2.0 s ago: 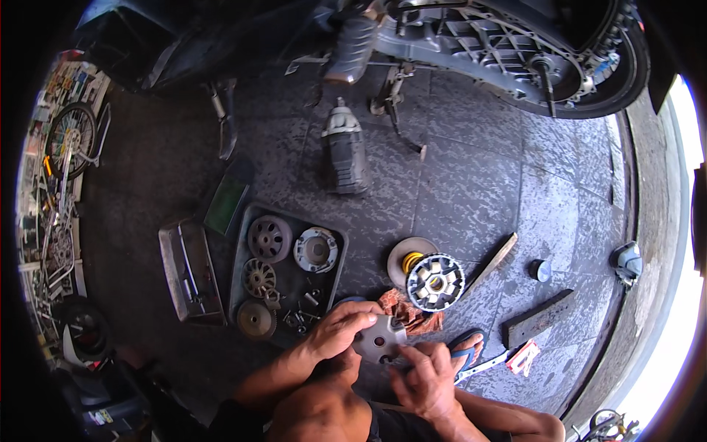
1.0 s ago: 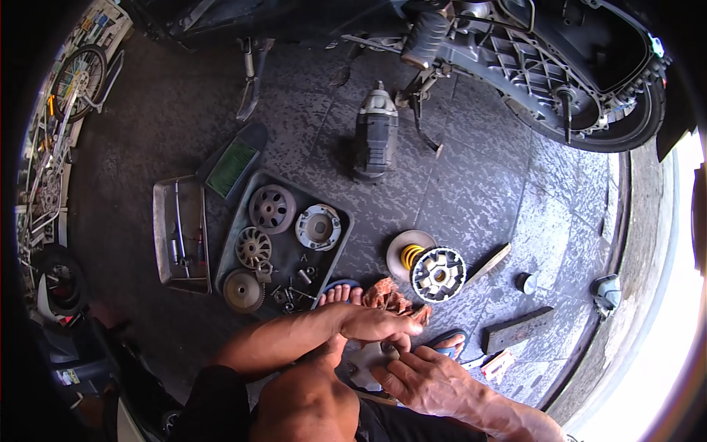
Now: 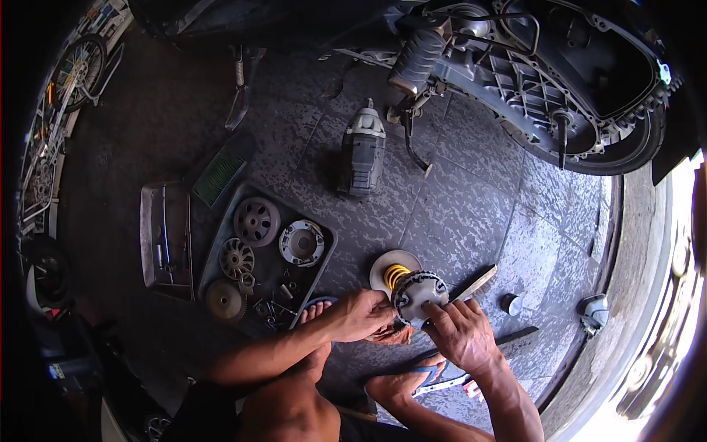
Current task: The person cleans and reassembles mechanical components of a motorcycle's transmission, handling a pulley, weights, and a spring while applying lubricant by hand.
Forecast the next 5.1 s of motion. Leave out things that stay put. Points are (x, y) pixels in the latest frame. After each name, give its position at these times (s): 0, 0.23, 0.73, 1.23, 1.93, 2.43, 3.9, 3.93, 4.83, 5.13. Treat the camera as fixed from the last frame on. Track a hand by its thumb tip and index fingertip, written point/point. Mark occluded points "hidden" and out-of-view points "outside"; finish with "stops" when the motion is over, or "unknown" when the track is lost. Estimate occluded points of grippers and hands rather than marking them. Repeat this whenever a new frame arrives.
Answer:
dirty orange rag: (391, 333) (391, 333) (391, 333) (391, 333) (369, 317) (342, 324) hidden hidden (296, 255) (296, 255)
small grease jar: (509, 304) (509, 304) (509, 304) (509, 304) (509, 304) (509, 304) (509, 304) (509, 304) (472, 326) (451, 331)
blue jar lid: (515, 306) (515, 306) (515, 306) (515, 306) (515, 306) (515, 306) (515, 306) (515, 306) (465, 321) (454, 334)
left hand: (393, 310)/(385, 314) (392, 311)/(384, 312) (395, 311)/(387, 312) (397, 311)/(387, 315) (333, 325)/(329, 319) (295, 299)/(285, 283) (427, 402)/(420, 386) (439, 393)/(421, 385) (458, 332)/(454, 309) (444, 316)/(439, 324)
right hand: (429, 327)/(429, 305) (430, 329)/(430, 306) (431, 327)/(429, 303) (433, 322)/(437, 305) (391, 332)/(393, 328) (357, 339)/(357, 320) (460, 358)/(493, 317) (510, 343)/(521, 317) (475, 332)/(471, 320) (447, 345)/(460, 325)

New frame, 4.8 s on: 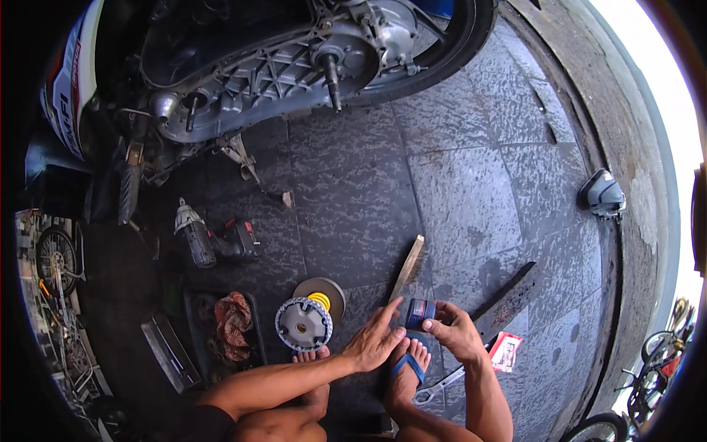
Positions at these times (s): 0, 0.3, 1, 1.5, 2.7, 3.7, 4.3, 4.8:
silver variator pulley: (303, 323) (303, 323) (303, 323) (303, 323) (303, 323) (306, 284) (309, 298) (295, 291)
small grease jar: (422, 315) (400, 331) (373, 322) (385, 321) (385, 262) stops
blue jar lid: (412, 314) (409, 332) (426, 280) (465, 287) stops
wooden wire brush: (407, 271) (407, 271) (453, 256) (493, 244) stops
left hand: (403, 330)/(398, 306) (388, 318)/(397, 325) (355, 310)/(379, 324) (370, 310)/(385, 325) (278, 341)/(273, 339) (256, 271)/(309, 263) (289, 298)/(307, 299) (277, 291)/(288, 291)
right hand: (425, 322)/(430, 305) (402, 347)/(416, 318) (427, 289)/(436, 271) (415, 352)/(403, 325) (431, 308)/(424, 294) (385, 344)/(354, 289) (327, 358)/(319, 304) (317, 346)/(298, 297)

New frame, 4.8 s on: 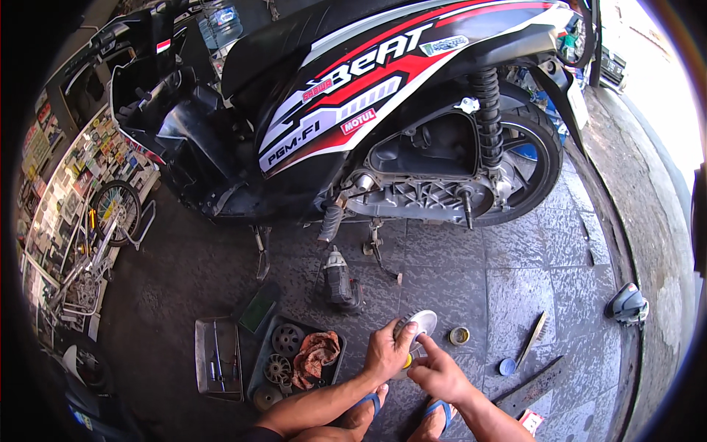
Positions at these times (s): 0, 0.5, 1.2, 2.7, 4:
silver variator pulley: (418, 327) (401, 324) (401, 320) (371, 273) hidden
steel pulley bushing: hidden hidden (422, 315) (373, 274) hidden
left hand: (412, 321)/(406, 330) (397, 307)/(396, 322) (383, 299)/(397, 318) (349, 257)/(362, 268) (376, 209)/(382, 214)
right hand: (418, 368)/(414, 334) (418, 353)/(411, 328) (413, 325)/(425, 296) (381, 219)/(378, 215) (439, 273)/(438, 266)

